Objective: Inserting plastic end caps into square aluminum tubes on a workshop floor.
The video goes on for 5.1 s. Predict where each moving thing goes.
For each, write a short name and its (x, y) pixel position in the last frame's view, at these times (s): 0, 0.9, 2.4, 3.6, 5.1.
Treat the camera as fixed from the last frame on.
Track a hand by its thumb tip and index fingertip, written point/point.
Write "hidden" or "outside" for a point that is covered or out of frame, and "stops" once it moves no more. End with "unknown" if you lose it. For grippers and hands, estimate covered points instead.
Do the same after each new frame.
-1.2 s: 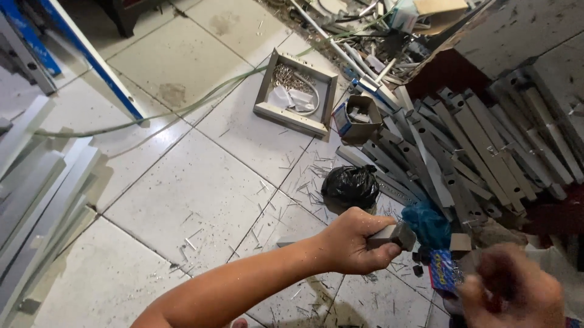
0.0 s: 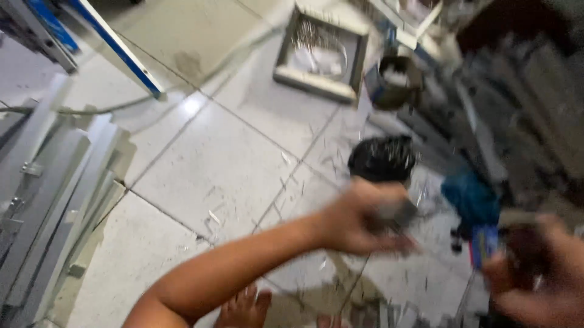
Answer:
square aluminum tube: (383, 217) (291, 189) (413, 261) (394, 254) (387, 249)
red-handled pliers: (525, 255) (475, 247) outside (582, 306) (577, 284)
black plastic end cap: hidden hidden (470, 276) (470, 268) (444, 260)
left hand: (412, 246)/(408, 229) (242, 144)/(241, 142) (450, 294)/(465, 271) (447, 290)/(456, 265) (435, 282)/(422, 265)
right hand: (531, 223)/(506, 231) (472, 261)/(483, 257) (477, 297)/(475, 263) (462, 291)/(497, 289) (519, 307)/(530, 287)

